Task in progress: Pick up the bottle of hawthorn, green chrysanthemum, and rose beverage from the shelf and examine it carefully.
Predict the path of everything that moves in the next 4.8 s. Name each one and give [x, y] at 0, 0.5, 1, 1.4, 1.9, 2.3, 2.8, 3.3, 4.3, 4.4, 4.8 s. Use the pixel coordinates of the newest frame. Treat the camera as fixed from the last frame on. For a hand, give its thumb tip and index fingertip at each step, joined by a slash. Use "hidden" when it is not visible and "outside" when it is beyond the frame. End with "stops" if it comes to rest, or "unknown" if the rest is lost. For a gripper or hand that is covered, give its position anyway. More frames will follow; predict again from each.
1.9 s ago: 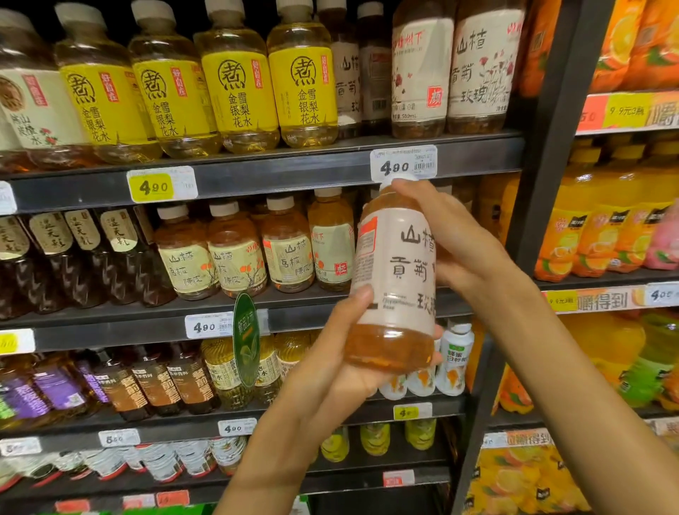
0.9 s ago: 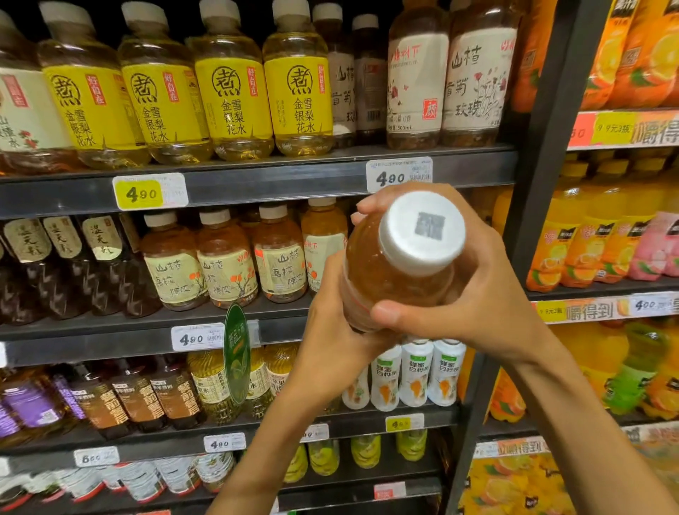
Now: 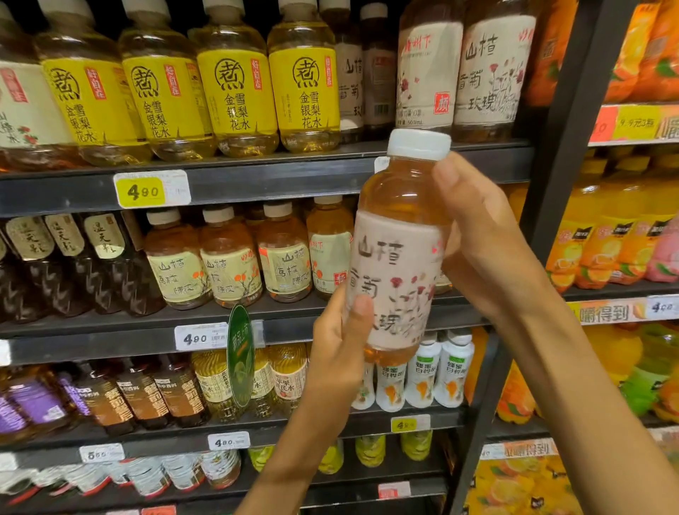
white-labelled hawthorn rose drink bottle: [400, 253] [389, 254] [387, 288] [389, 274] [378, 283] [396, 293] [400, 306] [403, 311] [395, 269] [397, 271] [413, 285]
left hand: [378, 293]/[383, 273] [425, 335]/[381, 274] [409, 319]/[372, 257] [422, 382]/[405, 309] [381, 315]/[396, 288] [394, 303]/[409, 282] [367, 274]/[442, 302] [382, 284]/[435, 294] [403, 327]/[368, 254] [400, 327]/[368, 255] [432, 382]/[390, 292]
right hand: [420, 168]/[390, 153] [354, 243]/[380, 167] [368, 334]/[354, 234] [411, 215]/[358, 177] [378, 195]/[354, 188] [386, 186]/[366, 205] [384, 222]/[375, 235] [381, 239]/[376, 253] [360, 301]/[378, 207] [361, 307]/[381, 209] [395, 255]/[371, 210]

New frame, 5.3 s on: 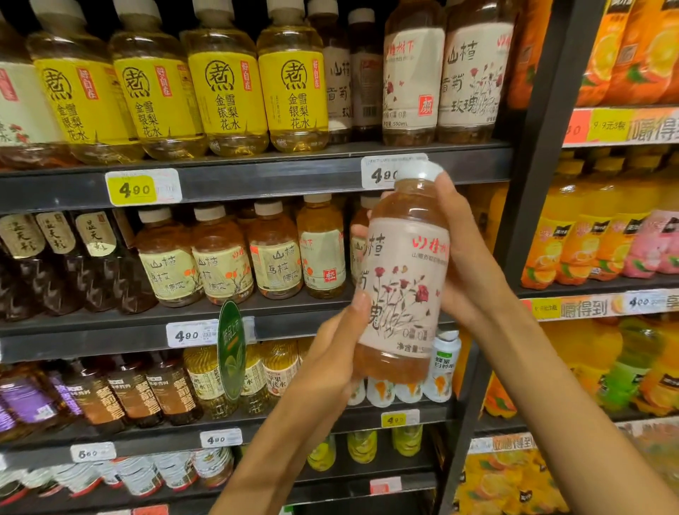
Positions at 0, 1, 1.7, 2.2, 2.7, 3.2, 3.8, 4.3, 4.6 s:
white-labelled hawthorn rose drink bottle: [404, 274] [385, 285] [384, 294] [387, 259] [378, 269] [401, 265] [386, 249] [388, 228] [395, 94]
left hand: [382, 303]/[402, 298] [357, 279]/[395, 286] [376, 308]/[397, 299] [392, 332]/[364, 266] [387, 306]/[348, 231] [401, 355]/[377, 257] [380, 281]/[382, 263] [422, 284]/[378, 236] [399, 171]/[356, 122]
right hand: [425, 181]/[380, 191] [369, 190]/[358, 219] [370, 213]/[353, 220] [362, 235]/[387, 175] [356, 305]/[369, 213] [414, 226]/[368, 178] [412, 162]/[376, 174] [384, 143]/[373, 151] [385, 13]/[389, 8]

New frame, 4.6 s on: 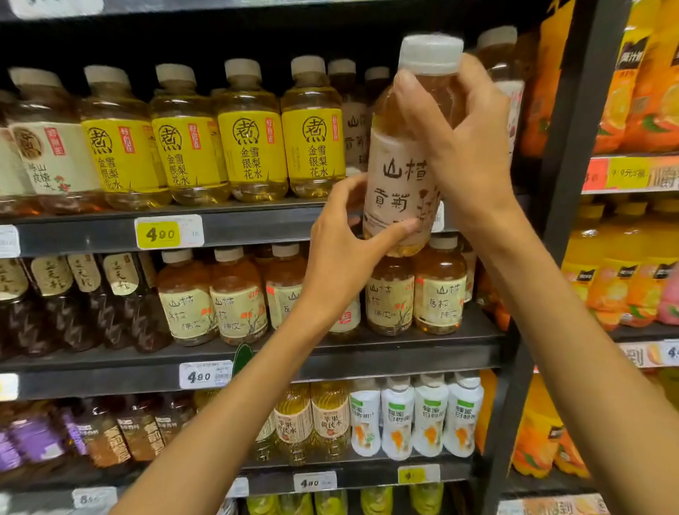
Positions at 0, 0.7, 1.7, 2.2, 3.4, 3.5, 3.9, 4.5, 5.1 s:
white-labelled hawthorn rose drink bottle: [412, 151] [379, 118] [373, 119] stops
white-labelled hawthorn rose drink bottle: [427, 118] [427, 118] [427, 118] [448, 107] [440, 262] [445, 264] [451, 247] [437, 284] [446, 298]
left hand: [415, 220]/[372, 173] [395, 152]/[366, 137] [393, 174]/[377, 134] [437, 191]/[398, 139] [425, 272]/[460, 274] [430, 277]/[463, 278] [420, 266]/[462, 259] [399, 281]/[449, 288] [418, 300]/[443, 294]
right hand: [402, 83]/[406, 76] [383, 93]/[401, 54] [410, 88]/[448, 81] [421, 109]/[468, 52] [447, 135]/[403, 160] [444, 136]/[412, 162] [466, 108]/[427, 145] [432, 159]/[420, 185] [436, 178]/[422, 199]

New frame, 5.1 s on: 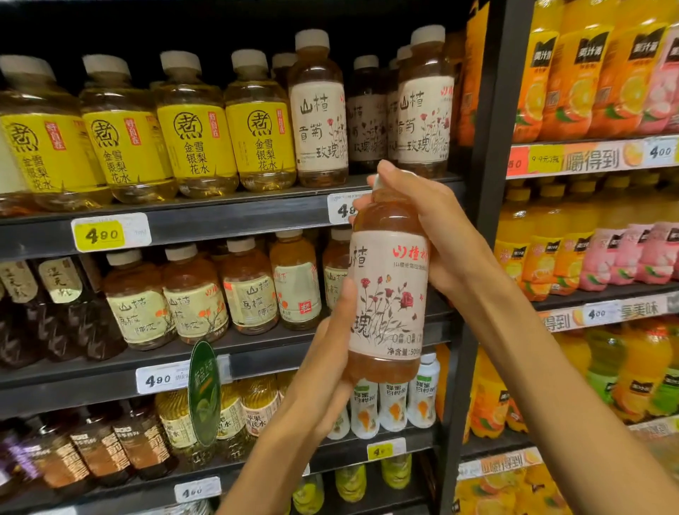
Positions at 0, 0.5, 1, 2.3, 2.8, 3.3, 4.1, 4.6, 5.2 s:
white-labelled hawthorn rose drink bottle: [388, 278] [377, 259] [385, 267] [397, 268] [416, 262] [403, 266] [386, 254] [391, 271] [385, 260]
left hand: [359, 280]/[388, 275] [400, 321]/[355, 258] [410, 337]/[376, 266] [407, 309]/[382, 279] [423, 341]/[366, 263] [419, 349]/[382, 292] [407, 333]/[371, 273] [391, 331]/[395, 300] [346, 270]/[427, 297]
right hand: [373, 167]/[362, 188] [375, 192]/[371, 180] [390, 226]/[374, 193] [389, 195]/[376, 196] unknown

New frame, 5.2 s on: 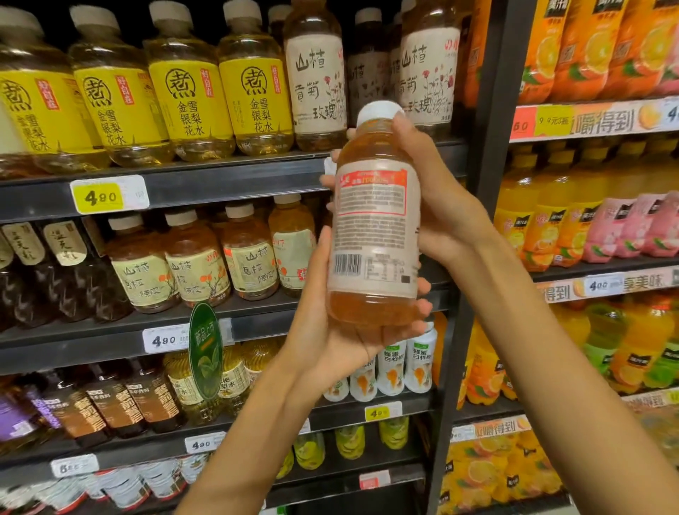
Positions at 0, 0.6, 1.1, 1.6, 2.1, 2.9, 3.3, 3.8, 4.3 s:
white-labelled hawthorn rose drink bottle: [376, 218] [388, 153] [400, 49] [374, 56] [367, 62] stops
white-labelled hawthorn rose drink bottle: [429, 66] [429, 66] [429, 66] [429, 66] [429, 66] [430, 59] [395, 109] [376, 195] [364, 221]
left hand: [337, 229]/[419, 259] [404, 221]/[389, 184] [412, 141]/[357, 58] [399, 124]/[345, 61] [389, 127]/[345, 69] [412, 138]/[375, 79] [425, 190]/[390, 137] [389, 257]/[369, 207] [356, 262]/[385, 244]
right hand: [380, 127]/[346, 146] [406, 69]/[374, 73] outside [370, 15]/outside [373, 48]/[395, 5] [405, 29]/outside [403, 50]/[392, 45] [365, 102]/[353, 110] [355, 98]/[328, 117]

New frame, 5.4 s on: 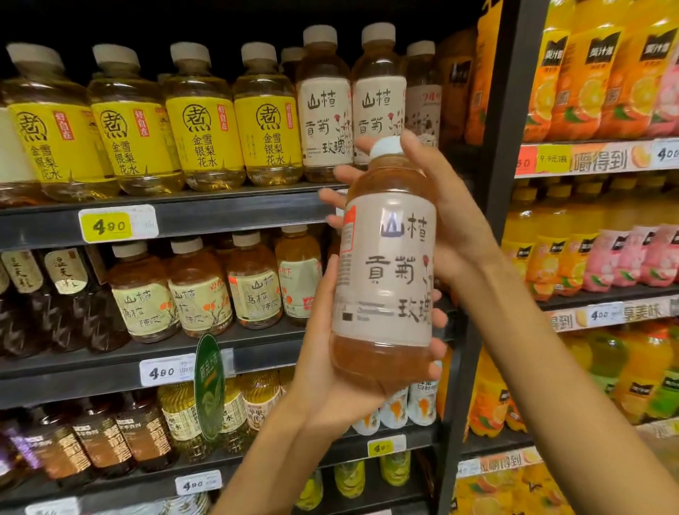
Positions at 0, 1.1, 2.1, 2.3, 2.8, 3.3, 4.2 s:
white-labelled hawthorn rose drink bottle: [386, 263] [378, 340] [362, 285] [363, 287] [375, 264] [380, 256] [381, 270]
left hand: [356, 257]/[435, 288] [348, 304]/[404, 318] [383, 333]/[357, 266] [382, 360]/[362, 275] [386, 307]/[373, 271] [379, 276]/[381, 260] [357, 270]/[388, 260]
right hand: [390, 138]/[350, 150] [348, 272]/[337, 290] [334, 319]/[337, 233] [347, 301]/[339, 221] [386, 163]/[357, 182] [370, 146]/[354, 169] [378, 157]/[343, 177]

